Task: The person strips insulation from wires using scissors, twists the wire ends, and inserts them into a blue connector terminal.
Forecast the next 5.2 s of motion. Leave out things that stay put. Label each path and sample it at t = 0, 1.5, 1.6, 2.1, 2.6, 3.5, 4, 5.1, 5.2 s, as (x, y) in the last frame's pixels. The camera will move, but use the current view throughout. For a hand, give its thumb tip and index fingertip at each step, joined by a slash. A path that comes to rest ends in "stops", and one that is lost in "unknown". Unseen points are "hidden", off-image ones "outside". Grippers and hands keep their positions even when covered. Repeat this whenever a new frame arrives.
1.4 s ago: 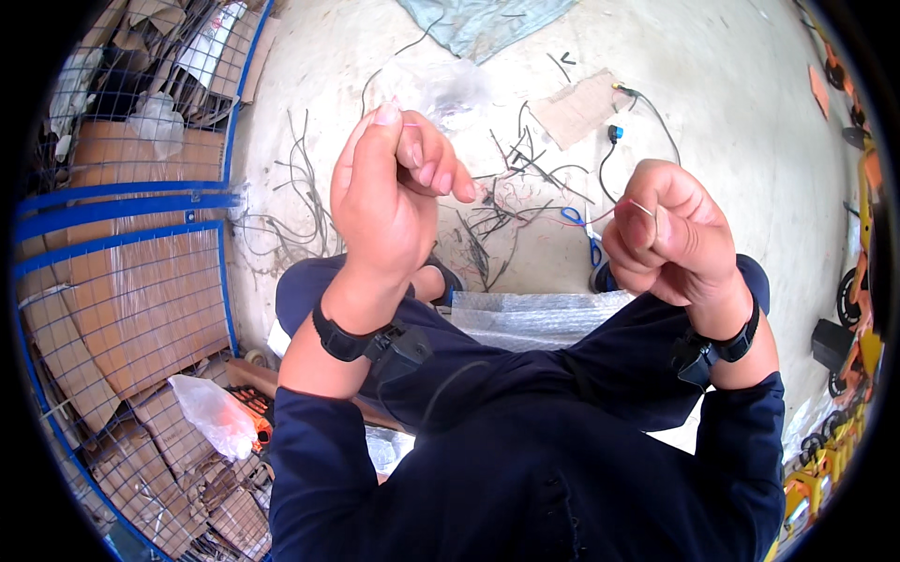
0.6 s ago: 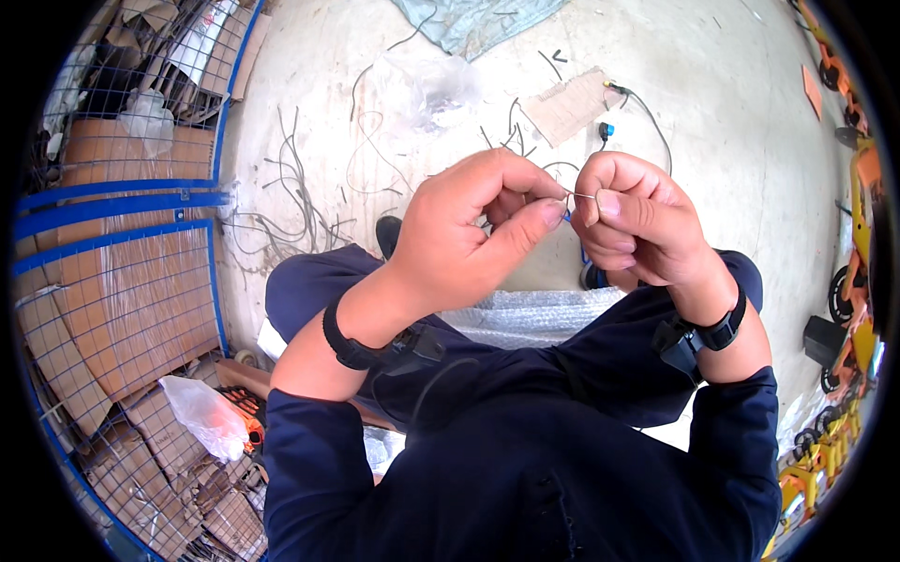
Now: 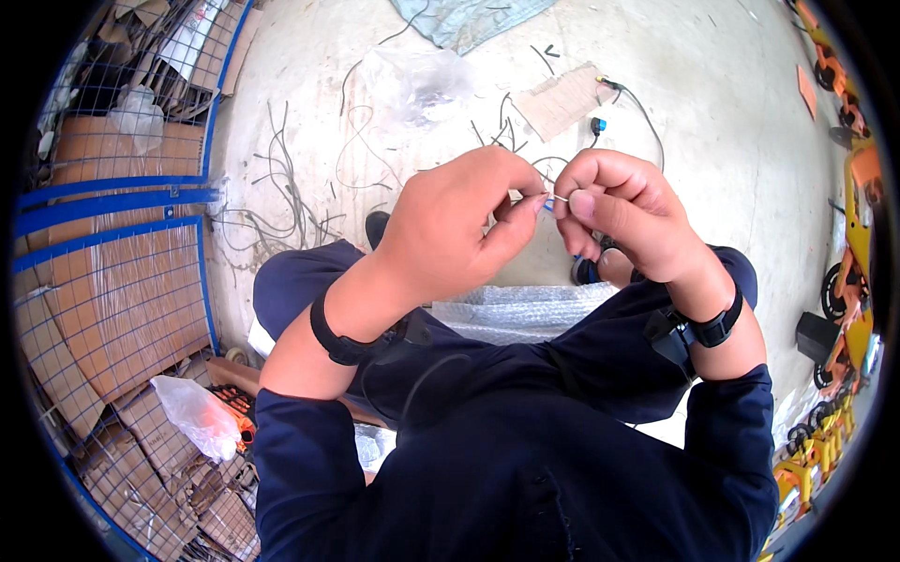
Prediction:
thin red wire with stripped end: (557, 197) (527, 201) (527, 201) (537, 212) (535, 210) (545, 220) (540, 203) (550, 183) (551, 182)
left hand: (528, 207)/(529, 191) (504, 198)/(503, 194) (505, 198)/(501, 194) (510, 213)/(512, 207) (516, 208)/(509, 213) (527, 204)/(528, 245) (503, 174)/(522, 224) (534, 172)/(525, 161) (536, 177)/(512, 167)
right hand: (577, 197)/(559, 209) (560, 209)/(547, 205) (562, 208)/(547, 204) (553, 213)/(546, 207) (556, 211)/(544, 204) (569, 224)/(547, 232) (581, 199)/(551, 219) (577, 207)/(559, 212) (574, 201)/(557, 206)

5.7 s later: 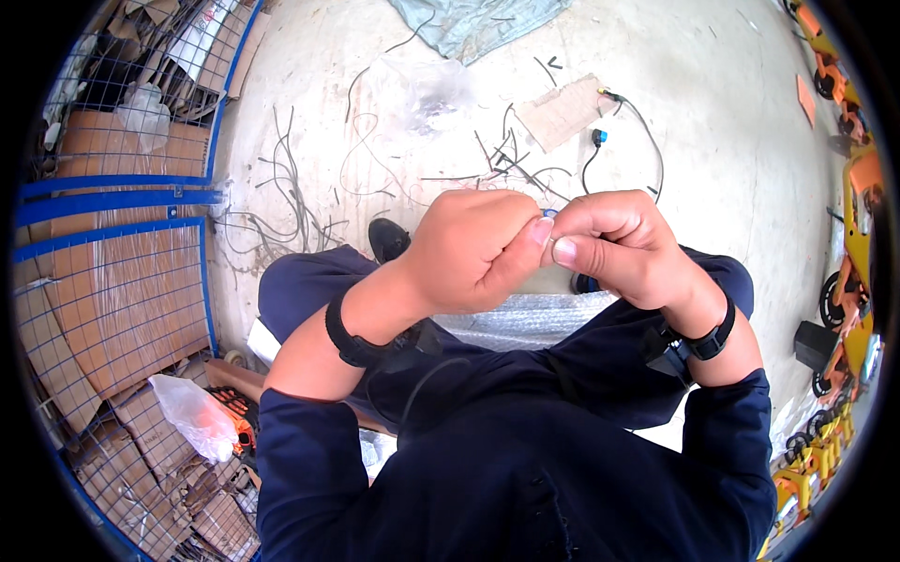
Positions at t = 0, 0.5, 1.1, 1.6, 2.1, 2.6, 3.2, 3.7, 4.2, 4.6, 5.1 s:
blue-handled scissors: (572, 235) (572, 235) (572, 235) (572, 235) (572, 235) (572, 235) (568, 224) (588, 158) (510, 212) (523, 218) (527, 219)
thin red wire with stripped end: (551, 233) (614, 218) (586, 200) (558, 204) (539, 172) (501, 140) (529, 169) (520, 149) (546, 177) (552, 178) (554, 178)
left hand: (544, 228)/(516, 250) (436, 123)/(465, 184) (548, 215)/(562, 189) (530, 192)/(539, 182) (534, 173)/(542, 169) (501, 156)/(507, 164) (521, 184)/(529, 180) (505, 165)/(519, 165) (526, 185)/(549, 171) (527, 198)/(548, 195) (519, 205)/(536, 213)
right hand: (561, 252)/(544, 254) (630, 232)/(600, 243) (614, 203)/(592, 234) (571, 220)/(559, 215) (545, 197)/(537, 189) (587, 193)/(596, 197) (571, 238)/(577, 230) (597, 168)/(598, 173) (575, 199)/(585, 223) (556, 210)/(573, 231) (557, 200)/(572, 224)

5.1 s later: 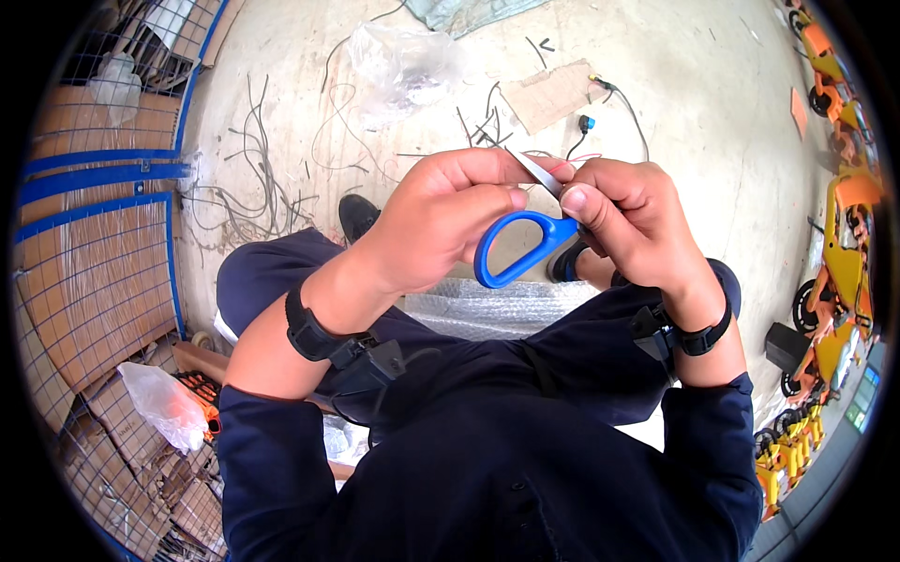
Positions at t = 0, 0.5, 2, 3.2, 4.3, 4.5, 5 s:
blue-handled scissors: (553, 228) (596, 239) (567, 231) (557, 239) (596, 258) (591, 258) (574, 254)
thin red wire with stripped end: (560, 169) (573, 173) (565, 154) (559, 178) (575, 184) stops
left hand: (517, 196)/(535, 206) (509, 224)/(559, 208) (528, 200)/(564, 175) (526, 205)/(547, 186) (530, 256)/(573, 206) (540, 223)/(577, 186) (533, 220)/(570, 200)
right hand: (560, 193)/(572, 220) (596, 193)/(591, 237) (570, 196)/(579, 217) (568, 212)/(573, 209) (589, 219)/(590, 225) (588, 218)/(591, 219) (577, 218)/(579, 221)

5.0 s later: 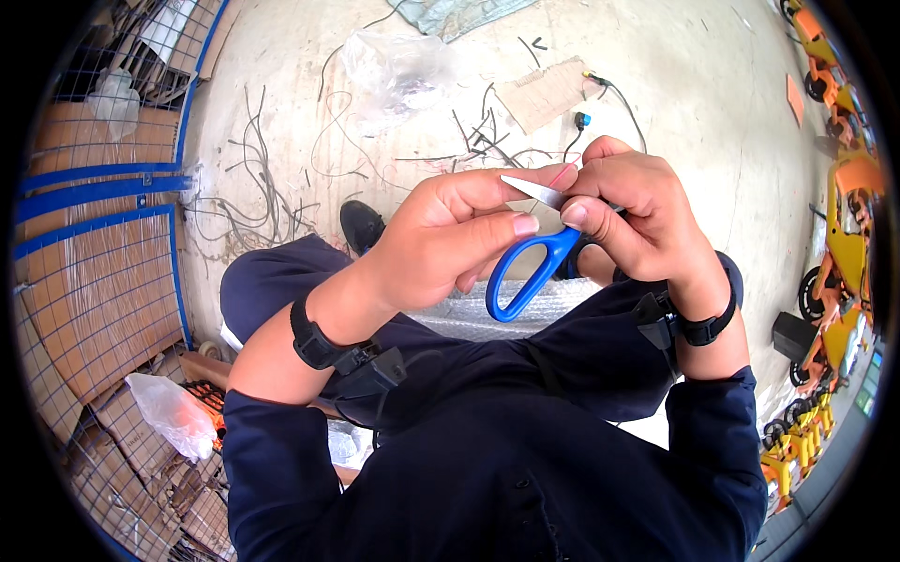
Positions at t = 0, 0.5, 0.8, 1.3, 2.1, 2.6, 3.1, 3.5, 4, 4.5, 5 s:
blue-handled scissors: (555, 243) (569, 265) (590, 259) (558, 273) (599, 204) (608, 196) (562, 244) (550, 236) (553, 237) (569, 255) (548, 244)
thin red wire with stripped end: (562, 173) (576, 196) (581, 186) (563, 177) (556, 202) (567, 207) (549, 172) (554, 177) (561, 185) (567, 195) (557, 183)
left hand: (523, 215)/(560, 194) (518, 257)/(564, 202) (525, 269)/(570, 209) (523, 239)/(566, 171) (523, 192)/(540, 177) (542, 224)/(552, 208) (519, 185)/(540, 177) (531, 195)/(553, 184) (524, 207)/(549, 199) (513, 230)/(553, 208) (518, 213)/(552, 193)
right hand: (568, 211)/(571, 215) (575, 232)/(569, 233) (588, 222)/(554, 218) (570, 240)/(572, 247) (610, 178)/(601, 196) (618, 171)/(606, 186) (575, 215)/(584, 232) (562, 209)/(579, 229) (563, 212)/(576, 227) (574, 216)/(584, 239) (561, 214)/(565, 218)

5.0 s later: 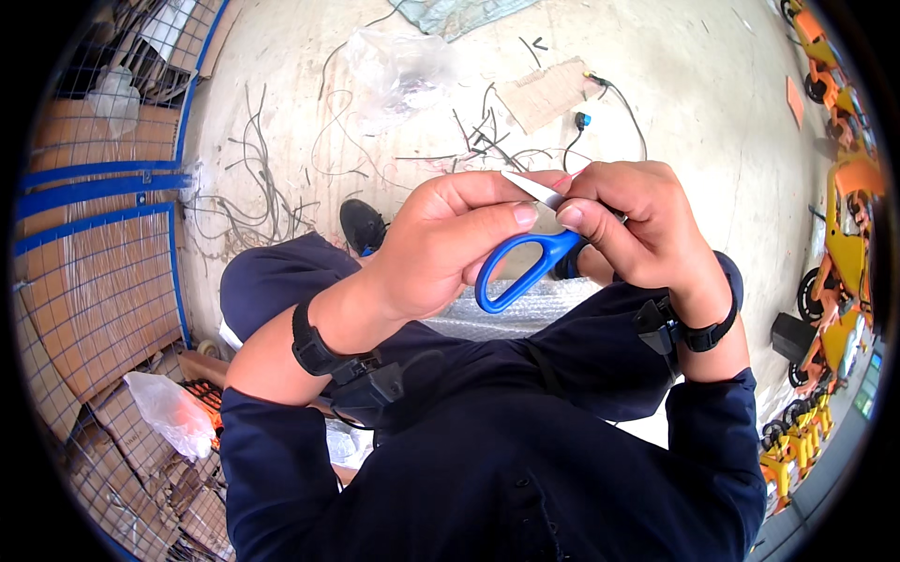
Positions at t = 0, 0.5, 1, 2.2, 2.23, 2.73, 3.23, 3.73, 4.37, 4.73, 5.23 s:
blue-handled scissors: (551, 242) (550, 249) (552, 243) (571, 259) (572, 257) (555, 248) (556, 254) (556, 258) (550, 256) (547, 253) (550, 273)
thin red wire with stripped end: (560, 181) (564, 186) (565, 188) (575, 197) (575, 196) (574, 193) (575, 199) (573, 202) (565, 201) (561, 200) (574, 204)
left hand: (521, 210)/(555, 191) (528, 206)/(546, 189) (537, 211)/(556, 189) (506, 248)/(554, 219) (508, 245)/(554, 216) (540, 230)/(563, 201) (539, 248)/(560, 207) (544, 246)/(561, 204) (546, 236)/(566, 202) (543, 234)/(565, 199) (520, 261)/(553, 212)
right hand: (564, 212)/(568, 216) (563, 224)/(568, 225) (565, 218)/(572, 221) (578, 220)/(586, 234) (578, 219)/(588, 233) (571, 226)/(580, 222) (570, 231)/(577, 230) (570, 236)/(577, 233) (565, 233)/(573, 232) (561, 229)/(567, 229) (562, 243)/(567, 242)

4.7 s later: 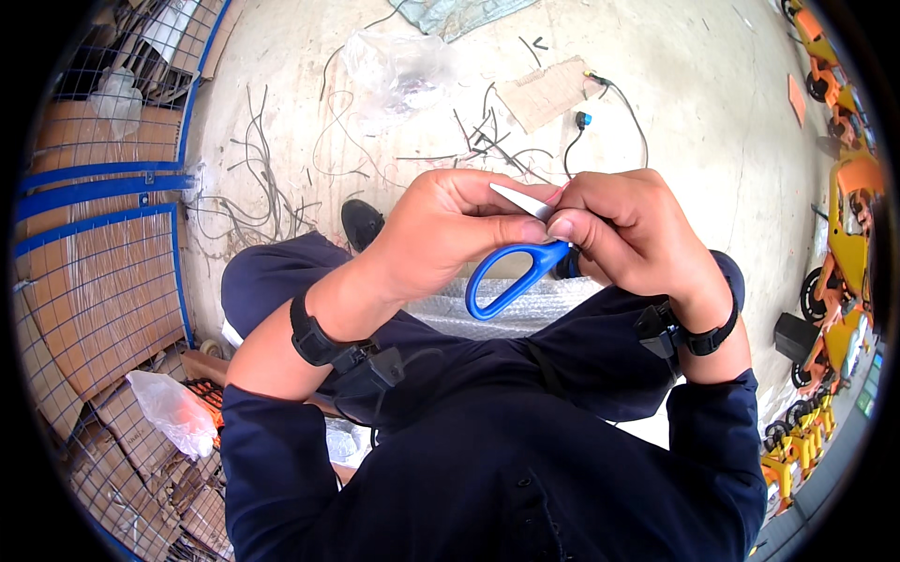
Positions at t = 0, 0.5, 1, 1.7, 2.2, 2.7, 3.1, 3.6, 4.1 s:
blue-handled scissors: (541, 250) (545, 269) (562, 284) (552, 264) (554, 258) (559, 265) (549, 250) (549, 249) (556, 264)
thin red wire with stripped end: (555, 197) (569, 201) (569, 219) (570, 200) (572, 196) (572, 203) (566, 188) (570, 190) (571, 202)
left hand: (538, 230)/(560, 196) (515, 258)/(548, 209) (516, 280)/(561, 219) (546, 255)/(570, 209) (542, 231)/(569, 197) (527, 238)/(564, 211) (538, 220)/(570, 214) (536, 219)/(563, 228) (529, 239)/(574, 202)
right hand: (556, 225)/(562, 225) (556, 239)/(562, 239) (570, 251)/(573, 247) (566, 238)/(572, 238) (568, 229)/(576, 232) (567, 236)/(579, 238) (565, 226)/(577, 225) (564, 223)/(573, 219) (565, 236)/(574, 234)

